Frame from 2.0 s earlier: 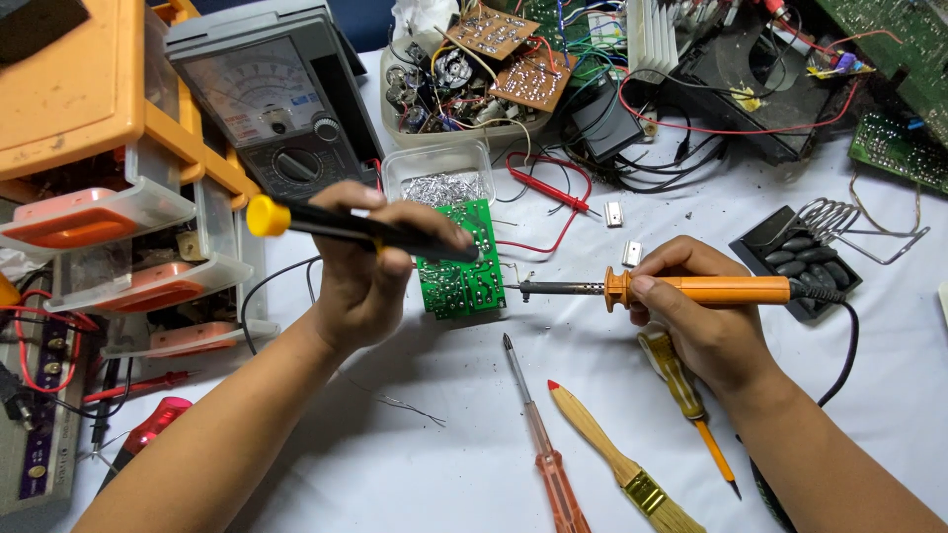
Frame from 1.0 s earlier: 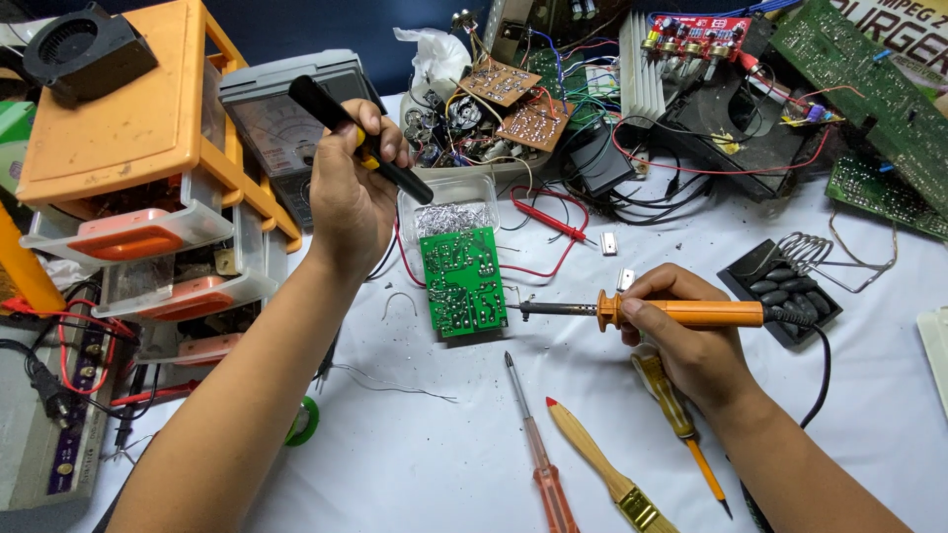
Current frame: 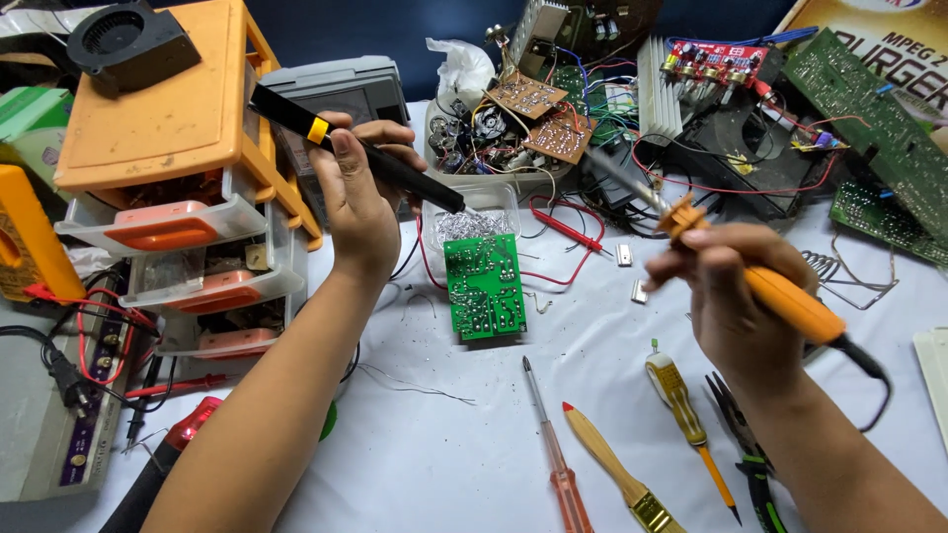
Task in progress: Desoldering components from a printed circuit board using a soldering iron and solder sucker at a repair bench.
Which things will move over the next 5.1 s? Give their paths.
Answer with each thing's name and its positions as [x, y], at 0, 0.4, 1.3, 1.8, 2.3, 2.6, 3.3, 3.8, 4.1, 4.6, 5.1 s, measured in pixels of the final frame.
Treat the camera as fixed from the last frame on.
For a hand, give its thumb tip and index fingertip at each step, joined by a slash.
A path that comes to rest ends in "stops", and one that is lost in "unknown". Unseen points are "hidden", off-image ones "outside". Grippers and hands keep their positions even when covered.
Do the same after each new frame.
black and yellow solder sucker: [360, 152] [361, 165] [338, 164] [354, 177] [456, 224] [472, 228] [468, 227] [475, 234] [479, 240] [489, 276] [486, 272]
orange soldering iron: [714, 249] [551, 198] [522, 180] [572, 219] [681, 305] [664, 320] [647, 332] stops
left hand: [335, 140]/[353, 127] [316, 154]/[344, 134] [294, 158]/[323, 134] [354, 186]/[364, 154] [473, 242]/[477, 212] [492, 250]/[493, 217] [491, 247]/[487, 221] [496, 256]/[492, 230] [502, 267]/[498, 235] [517, 310]/[511, 278] [515, 305]/[507, 276]
right hand: [716, 259]/[689, 246] [506, 235]/[516, 213] [487, 202]/[483, 191] [559, 235]/[568, 207] [685, 304]/[675, 296] [667, 313]/[657, 311] [642, 325]/[637, 323] stops

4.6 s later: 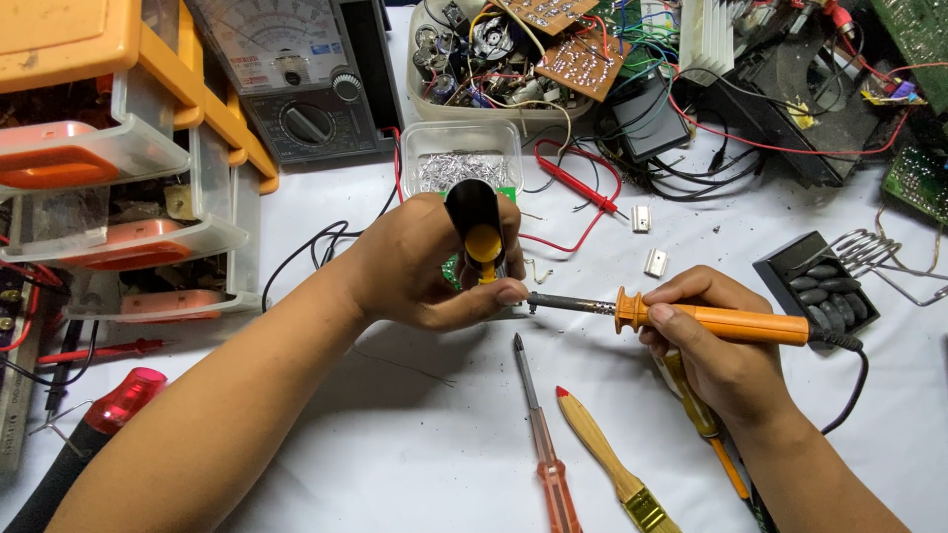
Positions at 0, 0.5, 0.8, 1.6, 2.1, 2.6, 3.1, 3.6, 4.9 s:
black and yellow solder sucker: [483, 247] [479, 242] [483, 258] [489, 283] [481, 306] [375, 110] [349, 102] [344, 99] [496, 258]
orange soldering iron: [665, 315] [663, 317] [666, 317] [666, 318] [672, 317] [689, 310] [685, 312] [685, 313] [695, 312]
left hand: [517, 294]/[511, 251] [515, 287]/[505, 248] [520, 301]/[509, 254] [527, 324]/[520, 273] [528, 330]/[517, 293] [415, 129]/[387, 82] [218, 99]/[363, 113] [327, 94]/[363, 102] [530, 286]/[518, 279]
right hand: [658, 309]/[651, 305] [656, 312]/[649, 306] [658, 311]/[651, 307] [657, 312]/[650, 308] [663, 310]/[656, 306] [682, 300]/[676, 301] [680, 304]/[672, 301] [677, 305]/[669, 301] [691, 304]/[683, 302]

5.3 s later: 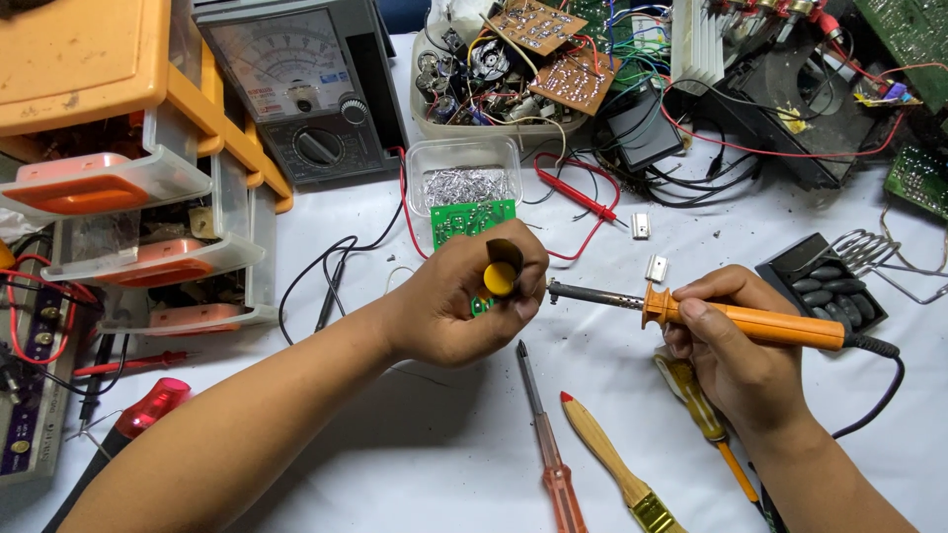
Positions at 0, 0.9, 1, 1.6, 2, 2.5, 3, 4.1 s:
black and yellow solder sucker: [501, 275] [364, 116] [350, 103] [343, 83] [353, 104] [354, 128] [345, 111] [338, 122]
left hand: [529, 296]/[523, 291] [390, 133]/[391, 92] [373, 121]/[377, 66] [370, 101]/[347, 28] [369, 111]/[384, 88] [320, 109]/[373, 134] [383, 116]/[377, 96] [342, 114]/[370, 124]

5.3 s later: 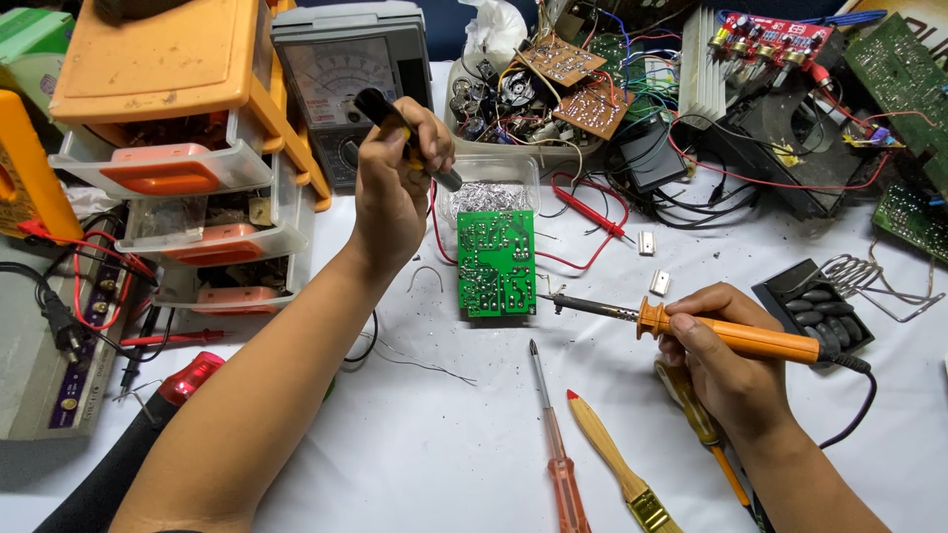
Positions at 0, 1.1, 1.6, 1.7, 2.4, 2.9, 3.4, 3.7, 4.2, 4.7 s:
black and yellow solder sucker: [410, 144] [437, 105] [418, 144] [419, 141] [416, 115] [439, 142] [484, 151] [461, 141] [399, 297] [410, 290]
orange soldering iron: [684, 326] [685, 326] [684, 327] [684, 327] [685, 326] [678, 328] [656, 339] stops
left hand: [399, 137]/[426, 155] [465, 137]/[462, 82] [359, 126]/[434, 158] [391, 122]/[436, 154] [456, 128]/[446, 106] [477, 166]/[465, 130] [505, 173]/[516, 152] [487, 182]/[495, 133] [417, 315]/[418, 281] [431, 310]/[435, 276]
right hand: [678, 320]/[671, 318] [677, 319]/[672, 316] [677, 318]/[670, 316] [677, 318]/[671, 315] [679, 317]/[673, 315] [668, 324]/[664, 318] [646, 339]/[642, 326] stops

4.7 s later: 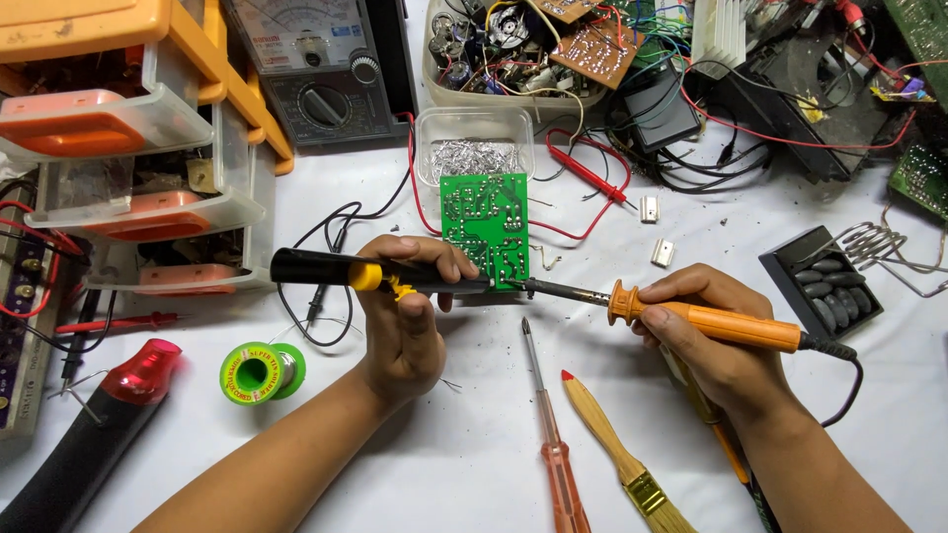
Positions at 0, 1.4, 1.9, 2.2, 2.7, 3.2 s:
left hand: [410, 300]/[414, 257] [410, 294]/[415, 250] [413, 300]/[420, 247] [413, 307]/[424, 238] [397, 309]/[427, 252] [399, 306]/[428, 255]

